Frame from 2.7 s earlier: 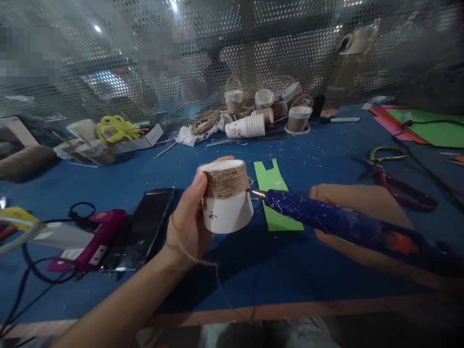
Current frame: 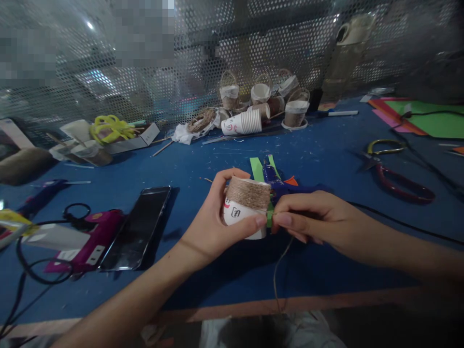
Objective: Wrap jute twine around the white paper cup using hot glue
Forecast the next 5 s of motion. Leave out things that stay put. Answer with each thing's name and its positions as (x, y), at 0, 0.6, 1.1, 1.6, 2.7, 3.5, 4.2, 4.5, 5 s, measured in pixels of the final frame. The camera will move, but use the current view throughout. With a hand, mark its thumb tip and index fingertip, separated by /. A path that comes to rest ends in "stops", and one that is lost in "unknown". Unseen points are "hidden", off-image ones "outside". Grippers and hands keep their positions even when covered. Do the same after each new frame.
twine-wrapped white paper cup: (247, 206) (248, 208) (250, 209) (250, 210) (251, 210) (249, 203) (234, 187) (180, 156) (223, 179)
jute twine strand: (283, 251) (283, 251) (284, 250) (284, 251) (284, 251) (283, 244) (279, 214) (255, 193) (277, 216)
left hand: (268, 223)/(248, 181) (270, 228)/(250, 182) (270, 230)/(250, 183) (271, 230)/(252, 184) (272, 229)/(253, 185) (272, 218)/(241, 163) (232, 178)/(236, 168) (175, 153)/(189, 146) (238, 187)/(215, 154)
right hand: (270, 220)/(279, 238) (269, 216)/(278, 235) (270, 215)/(284, 236) (270, 216)/(286, 236) (268, 216)/(278, 233) (265, 210)/(266, 221) (265, 222)/(266, 225) (266, 223)/(267, 225) (278, 216)/(262, 229)

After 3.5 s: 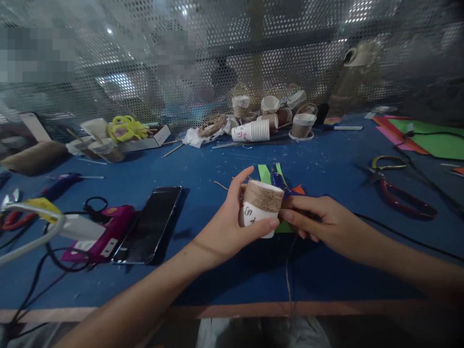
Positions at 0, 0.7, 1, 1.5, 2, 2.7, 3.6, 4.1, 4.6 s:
twine-wrapped white paper cup: (261, 207) (247, 191) (203, 159) (237, 183) (247, 194) (229, 180) (255, 218) (255, 217) (246, 200)
blue hot glue gun: (287, 189) (287, 189) (287, 189) (287, 189) (287, 189) (287, 189) (289, 195) (316, 157) hidden
jute twine strand: (291, 247) (289, 219) (266, 197) (289, 220) (299, 204) (256, 234) (246, 254) (244, 254) (237, 244)
left hand: (284, 221)/(253, 169) (248, 182)/(249, 173) (201, 157)/(210, 151) (251, 191)/(230, 159) (261, 209)/(245, 181) (247, 173)/(222, 165) (251, 178)/(273, 209) (250, 176)/(271, 208) (242, 167)/(251, 176)
right hand: (276, 214)/(275, 225) (275, 226)/(275, 229) (277, 227)/(276, 229) (290, 220)/(274, 231) (336, 196)/(312, 196) (307, 290)/(289, 302) (294, 204)/(289, 194) (305, 173)/(304, 166) unknown

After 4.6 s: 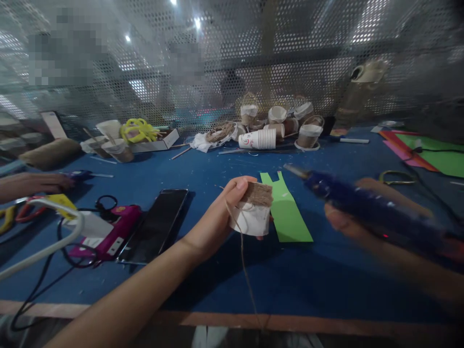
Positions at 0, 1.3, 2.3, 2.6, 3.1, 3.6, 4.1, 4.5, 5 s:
twine-wrapped white paper cup: (253, 208) (246, 203) (248, 203) (248, 203) (246, 202) stops
jute twine strand: (242, 251) (244, 249) (257, 245) (257, 245) (249, 246) (239, 250) (249, 248) (235, 251) (233, 250)
left hand: (251, 176)/(258, 184) (239, 179)/(245, 173) (253, 185)/(246, 173) (253, 188)/(246, 174) (248, 184)/(244, 172) (237, 182)/(243, 171) (247, 187)/(244, 171) (241, 184)/(244, 172) (239, 181)/(246, 174)

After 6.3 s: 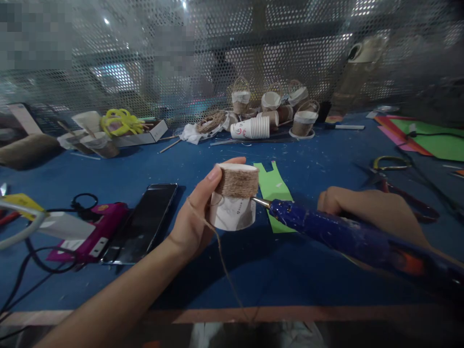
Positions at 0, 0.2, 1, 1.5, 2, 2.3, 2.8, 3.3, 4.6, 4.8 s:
twine-wrapped white paper cup: (235, 196) (234, 195) (235, 192) (246, 194) (249, 195) (250, 199) (253, 207) (257, 211) (260, 214) (260, 213)
blue hot glue gun: (352, 238) (352, 236) (304, 191) (285, 196) (290, 190) stops
jute twine strand: (219, 246) (217, 246) (221, 247) (264, 234) (280, 238) (292, 256) stops
left hand: (226, 162)/(243, 163) (221, 159)/(242, 160) (225, 160)/(240, 161) (273, 216)/(245, 173) (271, 215)/(248, 172) (273, 218)/(251, 178) (274, 231)/(257, 183) (277, 233)/(261, 185) (281, 238)/(265, 188) (283, 237)/(266, 188)
right hand: (329, 227)/(335, 230) (328, 227)/(333, 229) (313, 203)/(307, 193) (295, 204)/(286, 200) (284, 252)/(297, 263) (283, 233)/(296, 248) (283, 227)/(293, 243) (281, 225)/(294, 241) (282, 218)/(295, 237) (282, 217)/(294, 236)

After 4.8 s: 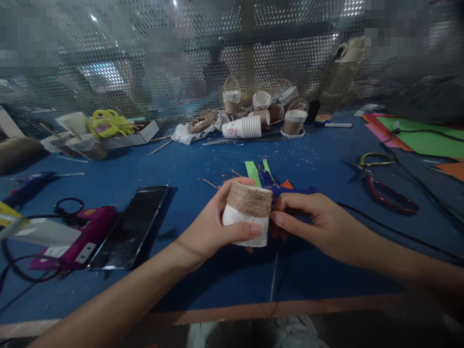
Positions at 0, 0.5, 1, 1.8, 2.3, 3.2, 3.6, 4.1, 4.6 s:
twine-wrapped white paper cup: (247, 213) (248, 215) (250, 210) (245, 205) (228, 183) (220, 181) (249, 211) (247, 215) (245, 215)
blue hot glue gun: (278, 189) (278, 189) (278, 189) (278, 189) (278, 189) (280, 193) (280, 192) (284, 181) (293, 171)
jute twine strand: (277, 255) (277, 257) (285, 252) (280, 245) (278, 233) (236, 246) (268, 255) (265, 254) (261, 254)
notched green paper strip: (253, 174) (253, 174) (253, 174) (253, 174) (253, 174) (253, 174) (253, 174) (263, 181) (266, 177)
left hand: (269, 235)/(254, 187) (266, 232)/(257, 186) (266, 220)/(252, 179) (264, 214)/(247, 178) (238, 180)/(228, 163) (220, 163)/(231, 167) (250, 187)/(260, 188) (264, 212)/(257, 186) (272, 217)/(255, 185)
right hand: (269, 216)/(281, 234) (263, 224)/(275, 234) (268, 215)/(278, 226) (270, 225)/(278, 231) (268, 239)/(260, 230) (293, 205)/(272, 186) (284, 202)/(277, 190) (286, 194)/(286, 180) (290, 186)/(295, 170)

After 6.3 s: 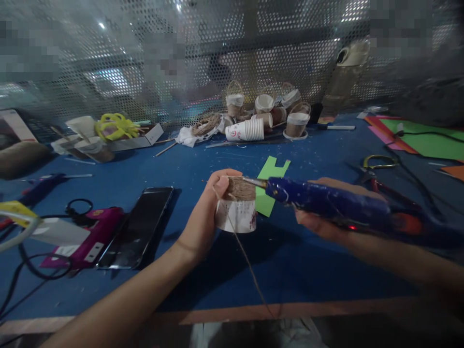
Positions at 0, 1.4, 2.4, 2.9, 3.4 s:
twine-wrapped white paper cup: (236, 204) (227, 193) (226, 194) (227, 197) (224, 198)
blue hot glue gun: (341, 207) (333, 220) (338, 224) stops
jute twine strand: (243, 251) (229, 249) (224, 252) (222, 254) (214, 257)
left hand: (229, 170)/(240, 178) (220, 175)/(220, 167) (216, 177)/(218, 165) (223, 180)/(221, 165) (215, 183)/(220, 163)
right hand: (292, 218)/(307, 220) (306, 219)/(323, 224) (307, 223)/(326, 228) stops

